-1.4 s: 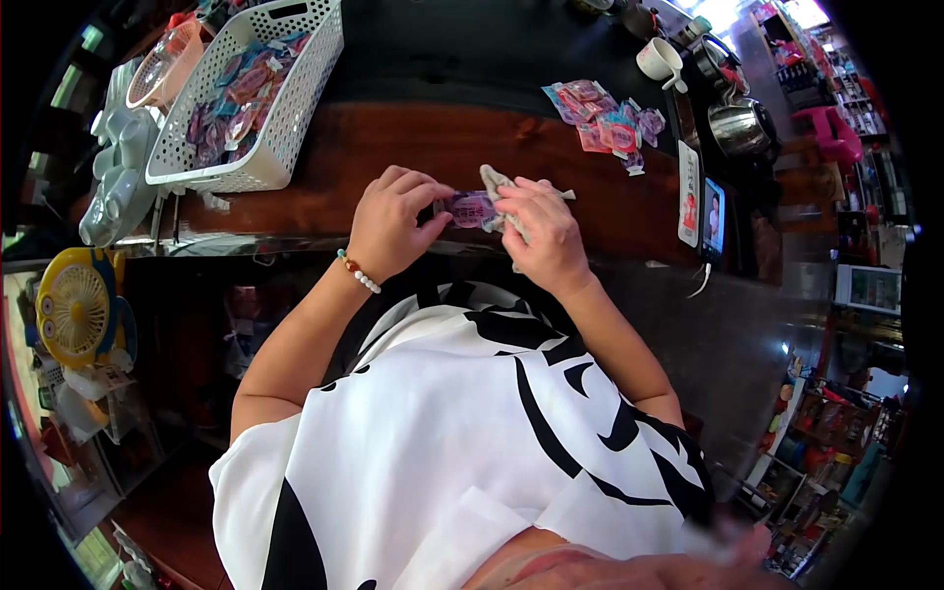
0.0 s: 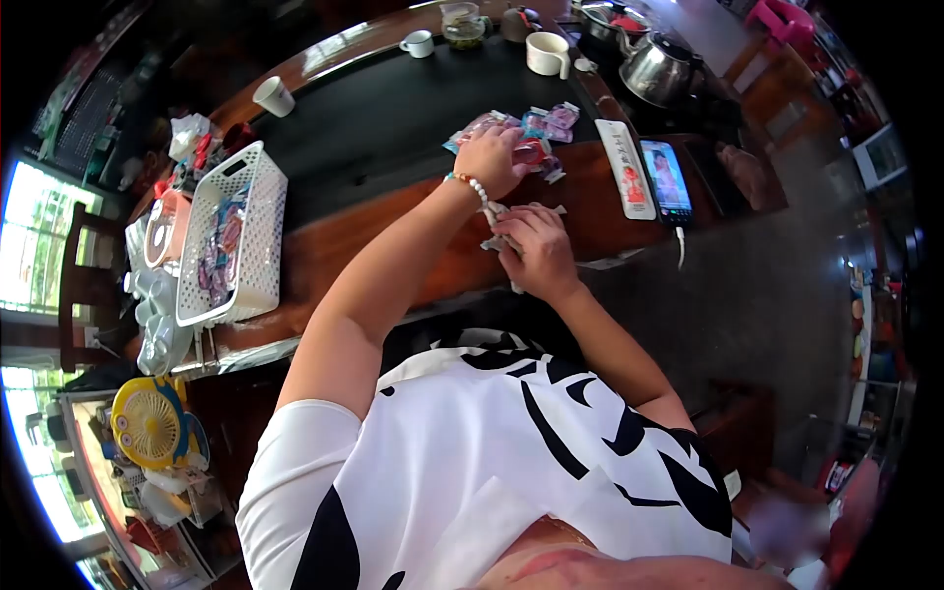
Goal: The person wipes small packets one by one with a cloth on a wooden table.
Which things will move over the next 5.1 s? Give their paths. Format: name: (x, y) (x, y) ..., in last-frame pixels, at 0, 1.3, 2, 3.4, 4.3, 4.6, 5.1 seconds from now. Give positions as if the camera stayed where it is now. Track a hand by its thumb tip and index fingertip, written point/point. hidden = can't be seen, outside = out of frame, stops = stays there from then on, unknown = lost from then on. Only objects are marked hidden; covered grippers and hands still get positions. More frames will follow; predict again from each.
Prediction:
grey-white cloth: (499, 224) (417, 215) (426, 199) (448, 228) (405, 248) (427, 240) (431, 248)
red packet: hidden (418, 234) (418, 234) (425, 247) (420, 238) (417, 255) (419, 249)
left hand: (522, 164)/(518, 135) (422, 283)/(424, 258) (414, 272)/(416, 254) (413, 288)/(420, 277) (389, 286)/(388, 274) (389, 284)/(389, 273) (409, 279)/(404, 261)
right hand: (504, 242)/(498, 229) (431, 232)/(419, 223) (430, 227)/(423, 212) (461, 240)/(449, 224) (428, 281)/(410, 276) (450, 261)/(433, 252) (452, 275)/(437, 270)

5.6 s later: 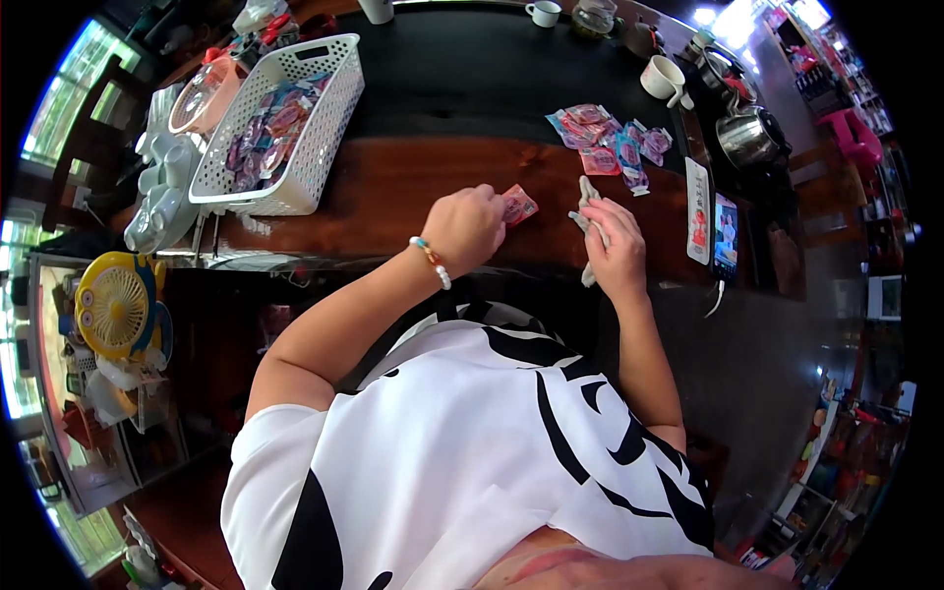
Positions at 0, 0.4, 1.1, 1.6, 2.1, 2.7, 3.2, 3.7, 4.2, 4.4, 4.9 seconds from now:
grey-white cloth: (588, 211) (589, 206) (590, 205) (590, 206) (589, 205) (503, 191) (531, 205) (502, 210) (578, 209) stops
red packet: (515, 205) (448, 120) hidden hidden hidden hidden hidden hidden hidden hidden hidden
red packet: (599, 161) (599, 161) (599, 161) (609, 162) (533, 195) (519, 202) (506, 209) (520, 202) (543, 220) (537, 222) (521, 225)
left hand: (500, 224)/(492, 216) (435, 136)/(441, 136) (581, 160)/(578, 132) (600, 167)/(584, 152) (530, 192)/(526, 183) (472, 237)/(487, 228) (466, 236)/(482, 223) (466, 222)/(477, 207) (535, 221)/(542, 210) (533, 221)/(533, 220) (477, 243)/(492, 240)
right hand: (592, 226)/(586, 210) (592, 228)/(588, 213) (592, 228)/(588, 213) (593, 229)/(588, 214) (592, 229)/(587, 215) (508, 224)/(498, 206) (541, 238)/(530, 219) (519, 244)/(506, 236) (583, 231)/(577, 219) (583, 233)/(575, 220) (588, 227)/(583, 215)

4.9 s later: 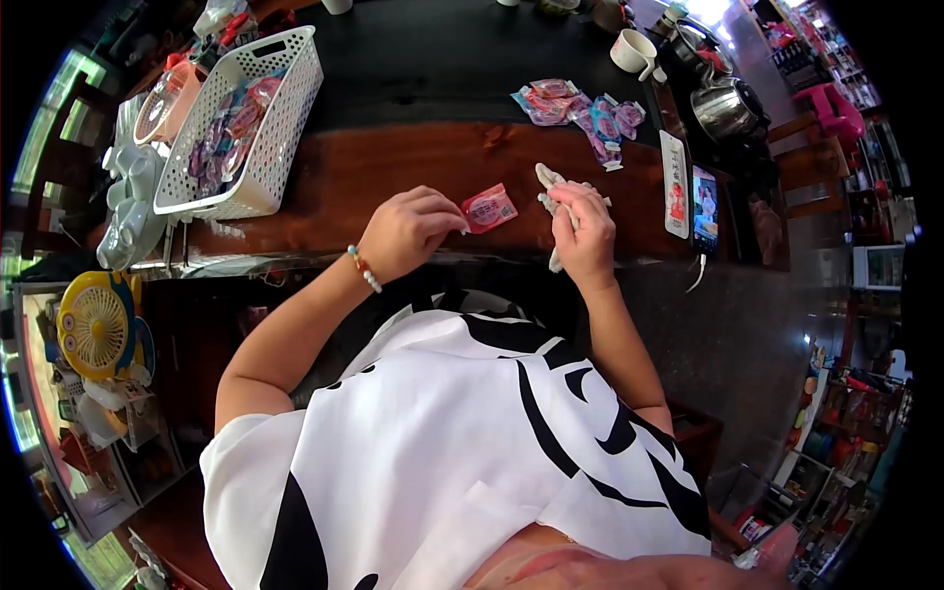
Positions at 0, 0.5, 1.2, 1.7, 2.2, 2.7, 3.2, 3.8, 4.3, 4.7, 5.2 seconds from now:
grey-white cloth: (550, 187) (505, 192) (481, 206) (545, 191) (569, 186) (569, 186) (570, 186) (569, 187) (469, 164) (480, 203) (461, 186)
red packet: (488, 208) (481, 210) (473, 208) (492, 208) (350, 74) hidden hidden hidden hidden hidden hidden
purple packet: hidden hidden hidden hidden (548, 114) (548, 114) (553, 108) (491, 196) (484, 190) (478, 185) (468, 180)
left hand: (444, 230)/(459, 226) (435, 240)/(458, 230) (438, 235)/(446, 219) (477, 213)/(468, 199) (335, 82)/(343, 87) (496, 115)/(494, 103) (546, 122)/(544, 119) (469, 211)/(473, 207) (452, 228)/(459, 215) (446, 219)/(449, 212) (445, 217)/(448, 205)
right hand: (560, 205)/(553, 194) (516, 211)/(505, 193) (499, 241)/(484, 234) (553, 216)/(545, 205) (572, 209)/(565, 196) (570, 208)/(566, 197) (571, 210)/(567, 197) (574, 205)/(568, 196) (474, 203)/(460, 181) (508, 237)/(487, 228) (484, 226)/(463, 217)

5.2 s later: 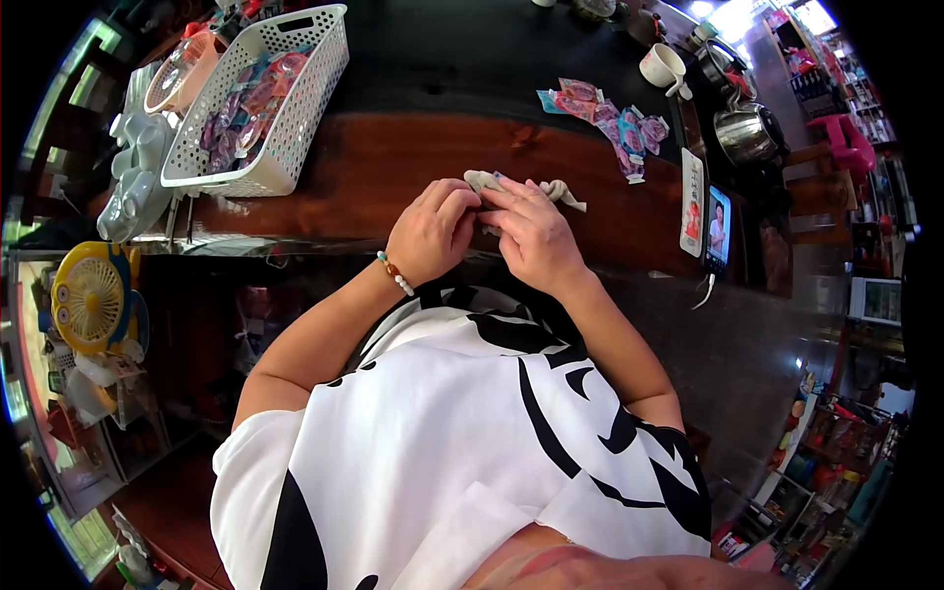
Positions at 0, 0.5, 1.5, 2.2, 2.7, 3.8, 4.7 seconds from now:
grey-white cloth: (487, 184) (572, 192) (545, 184) (493, 189) (499, 187) (576, 196) (577, 197)
purple packet: (496, 180) (497, 184) (500, 191) (487, 179) (480, 181) (509, 194) hidden
left hand: (468, 215)/(473, 203) (523, 220)/(531, 210) (441, 193)/(454, 177) (441, 202)/(453, 188) (451, 210)/(474, 190) (486, 193)/(489, 178) (551, 111)/(550, 103)
right hand: (506, 227)/(486, 216) (582, 218)/(570, 206) (560, 209)/(549, 194) (519, 227)/(499, 216) (526, 228)/(507, 210) (585, 223)/(575, 210) (584, 226)/(574, 211)

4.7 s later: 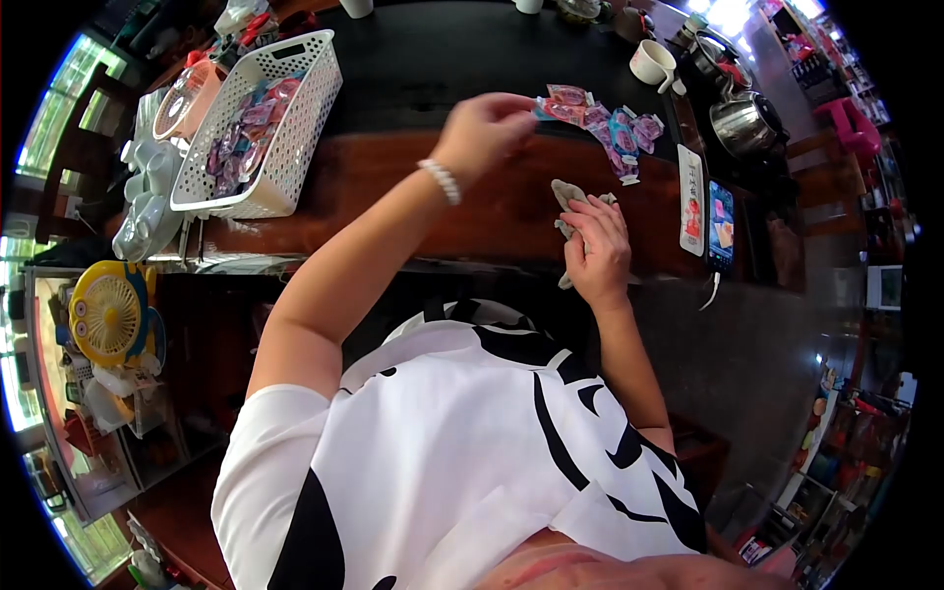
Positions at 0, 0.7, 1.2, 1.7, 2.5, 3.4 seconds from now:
grey-white cloth: (568, 202) (567, 280) (570, 199) (570, 202) (566, 229) (564, 228)
bunch of pink, blue and purple packets: (600, 119) (582, 115) (550, 102) (493, 112) (507, 110) (507, 110)
left hand: (532, 118)/(533, 110) (657, 150)/(663, 134) (590, 136)/(610, 129) (564, 151)/(587, 130) (627, 181)/(636, 176) (635, 175)/(633, 172)

